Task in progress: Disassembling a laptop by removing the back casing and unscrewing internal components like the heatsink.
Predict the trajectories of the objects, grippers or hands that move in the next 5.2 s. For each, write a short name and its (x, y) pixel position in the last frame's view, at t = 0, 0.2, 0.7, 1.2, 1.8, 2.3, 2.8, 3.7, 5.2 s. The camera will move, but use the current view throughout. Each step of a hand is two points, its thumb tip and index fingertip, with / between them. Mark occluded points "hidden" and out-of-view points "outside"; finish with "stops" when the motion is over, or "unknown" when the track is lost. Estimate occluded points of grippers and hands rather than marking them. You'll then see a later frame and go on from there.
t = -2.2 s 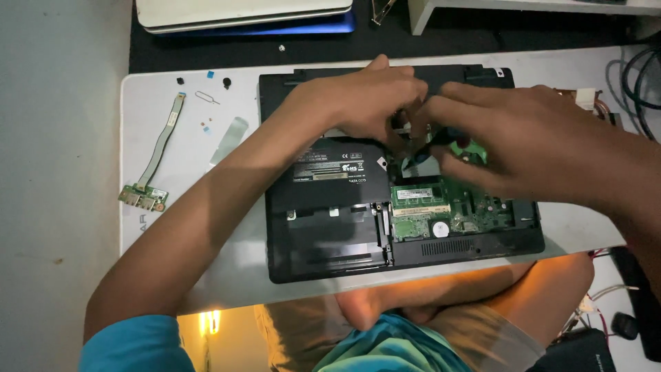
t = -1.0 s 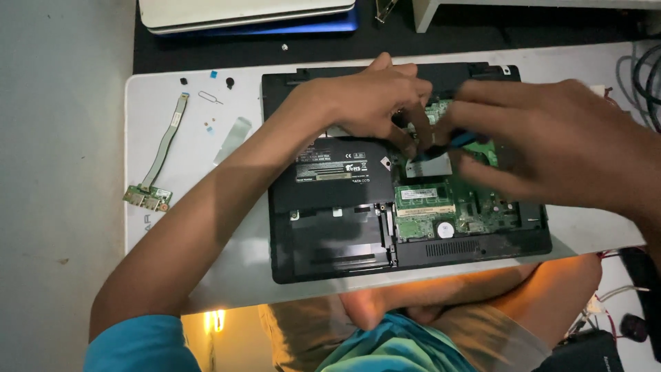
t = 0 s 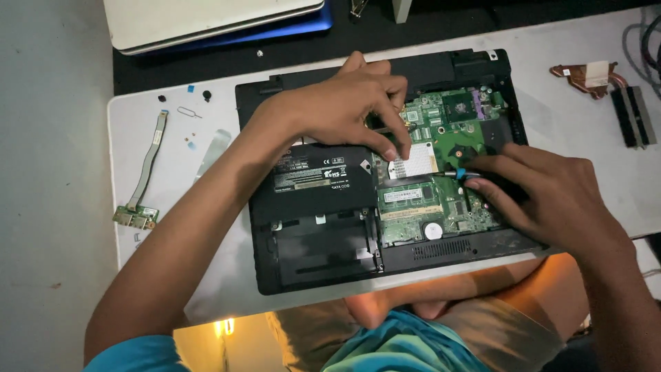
blue and black screwdriver: (485, 176) (483, 176) (483, 177) (487, 177) (489, 177) (501, 162) (502, 147) (576, 149) (441, 137)
large white-labelled mini card: (412, 161) (412, 161) (412, 161) (409, 164) (417, 163) (412, 167) (409, 84) (557, 138) (563, 134)
left hand: (393, 167)/(400, 157) (393, 167)/(400, 158) (393, 167)/(400, 158) (392, 169)/(400, 159) (393, 168)/(403, 159) (398, 167)/(403, 158) (380, 92)/(388, 80) (386, 93)/(388, 83) (370, 129)/(374, 130)
right hand: (477, 185)/(480, 169) (476, 183)/(480, 169) (474, 183)/(477, 168) (477, 182)/(479, 166) (477, 182)/(478, 164) (503, 169)/(507, 156) (477, 156)/(482, 127) (541, 161)/(567, 130) (442, 151)/(441, 127)

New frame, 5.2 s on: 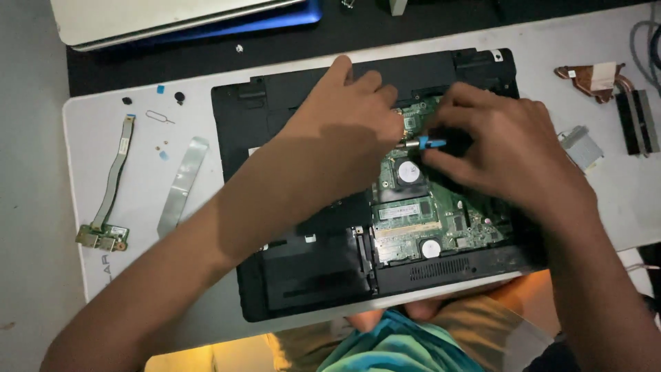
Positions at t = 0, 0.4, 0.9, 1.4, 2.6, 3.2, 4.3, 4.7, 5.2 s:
blue and black screwdriver: (440, 143) (437, 150) (535, 129) (518, 150) (561, 111) (495, 31) (488, 95) (467, 92) (415, 131)
left hand: (365, 136)/(368, 136) (366, 149)/(368, 145) (372, 149)/(367, 152) (388, 80)/(370, 65) (399, 81)/(395, 75) (384, 90)/(385, 86) (389, 108)/(393, 113) (386, 116)/(387, 119) (386, 124)/(390, 114)
right hand: (441, 158)/(440, 132) (436, 166)/(439, 139) (509, 133)/(514, 116) (494, 162)/(492, 131) (542, 125)/(556, 104) (481, 45)/(486, 24) (463, 88)/(487, 88) (466, 116)/(448, 104) (422, 149)/(411, 129)

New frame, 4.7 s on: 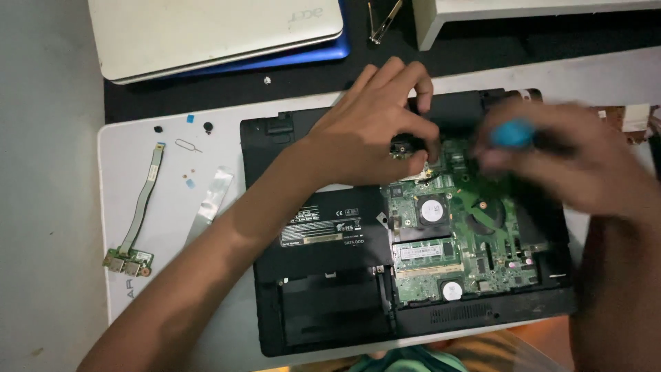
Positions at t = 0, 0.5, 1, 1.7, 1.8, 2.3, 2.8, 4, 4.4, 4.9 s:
blue and black screwdriver: (508, 138) (447, 172) (477, 176) (461, 170) (461, 169) (456, 182) (448, 185) (480, 165) (457, 171) (459, 157)
left hand: (418, 158)/(418, 162) (418, 168)/(423, 158) (421, 154)/(429, 150) (405, 125)/(422, 121) (405, 125)/(421, 121) (404, 125)/(420, 123) (406, 127)/(421, 125) (376, 150)/(393, 141) (405, 152)/(380, 149) (393, 161)/(397, 154)
right hand: (505, 163)/(486, 150) (454, 193)/(442, 170) (471, 193)/(457, 176) (477, 179)/(439, 156) (483, 179)/(437, 151) (483, 187)/(444, 148) (476, 175)/(441, 148) (457, 148)/(450, 132) (441, 183)/(430, 159) (437, 178)/(434, 155)

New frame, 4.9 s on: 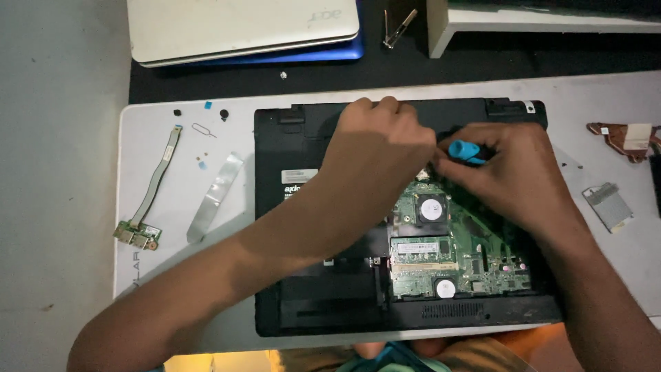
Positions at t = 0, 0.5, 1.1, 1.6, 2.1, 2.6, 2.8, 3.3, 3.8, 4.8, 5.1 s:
blue and black screwdriver: (469, 152) (521, 103) (458, 164) (469, 154) (455, 178) (483, 165) (471, 163) (478, 192) (542, 100) (490, 136) (456, 153)
left hand: (405, 152)/(410, 146) (389, 142)/(389, 140) (390, 145)/(400, 136) (407, 140)/(430, 132) (410, 136)/(423, 124) (407, 139)/(421, 126) (401, 147)/(412, 129) (387, 143)/(416, 126) (409, 187)/(410, 184) (428, 184)/(418, 164) (429, 187)/(419, 159)
right hand: (447, 172)/(445, 150) (481, 138)/(486, 108) (471, 182)/(439, 151) (470, 174)/(452, 143) (481, 178)/(447, 149) (462, 163)/(457, 144) (446, 169)/(461, 156) (471, 207)/(452, 188) (546, 88)/(544, 56) (475, 160)/(497, 136) (455, 134)/(526, 159)

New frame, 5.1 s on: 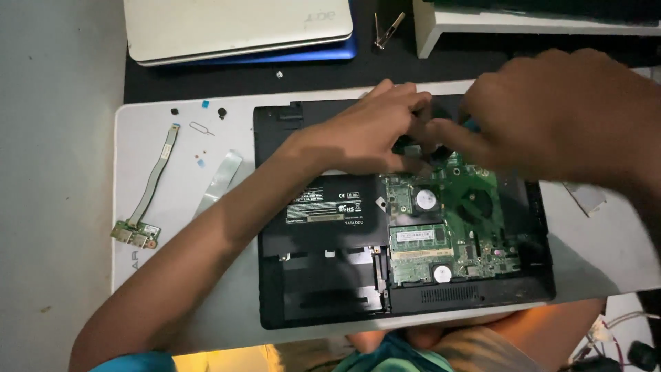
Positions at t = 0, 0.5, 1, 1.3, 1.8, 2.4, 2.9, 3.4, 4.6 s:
blue and black screwdriver: (448, 147) (433, 166) (450, 137) (461, 119) (449, 128) (491, 118) (498, 119) (534, 110) (460, 160)
small wireless card: (411, 151) (411, 151) (411, 151) (411, 151) (411, 151) (411, 151) (411, 151) (413, 154) (366, 71)
left hand: (424, 179)/(413, 154) (422, 183)/(402, 144) (410, 177)/(415, 136) (410, 157)/(414, 136) (409, 172)/(417, 150) (413, 170)/(415, 160) (413, 173)/(414, 162) (412, 166)/(422, 165) (370, 84)/(380, 56)
right hand: (447, 129)/(509, 150) (415, 178)/(428, 165) (450, 135)/(463, 121) (450, 136)/(470, 107) (454, 152)/(448, 111) (479, 135)/(478, 113) (488, 136)/(484, 118) (555, 101)/(562, 91) (454, 178)/(440, 152)

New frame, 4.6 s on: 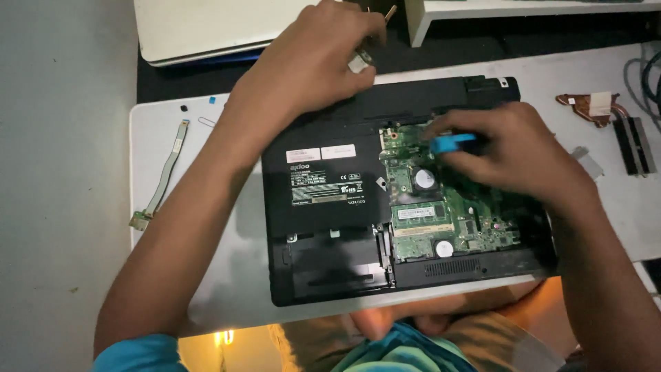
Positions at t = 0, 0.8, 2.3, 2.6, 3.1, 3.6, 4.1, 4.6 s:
blue and black screwdriver: (454, 143) (485, 138) (421, 105) (408, 113) (454, 78) (408, 167) (434, 125) (440, 111)
small wireless card: (359, 60) (373, 67) (246, 174) (194, 223) (205, 212) stops
left hand: (363, 71)/(371, 43) (375, 79)/(388, 55) (238, 181)/(235, 169) (191, 230)/(185, 221) (382, 145)/(383, 129) (370, 97)/(385, 96) (375, 149)/(390, 121) (385, 140)/(389, 134)
right hand: (449, 160)/(435, 136) (490, 151)/(495, 123) (387, 123)/(382, 98) (385, 118)/(380, 101) (433, 90)/(439, 65) (420, 174)/(391, 141) (435, 128)/(419, 104) (421, 109)/(418, 89)

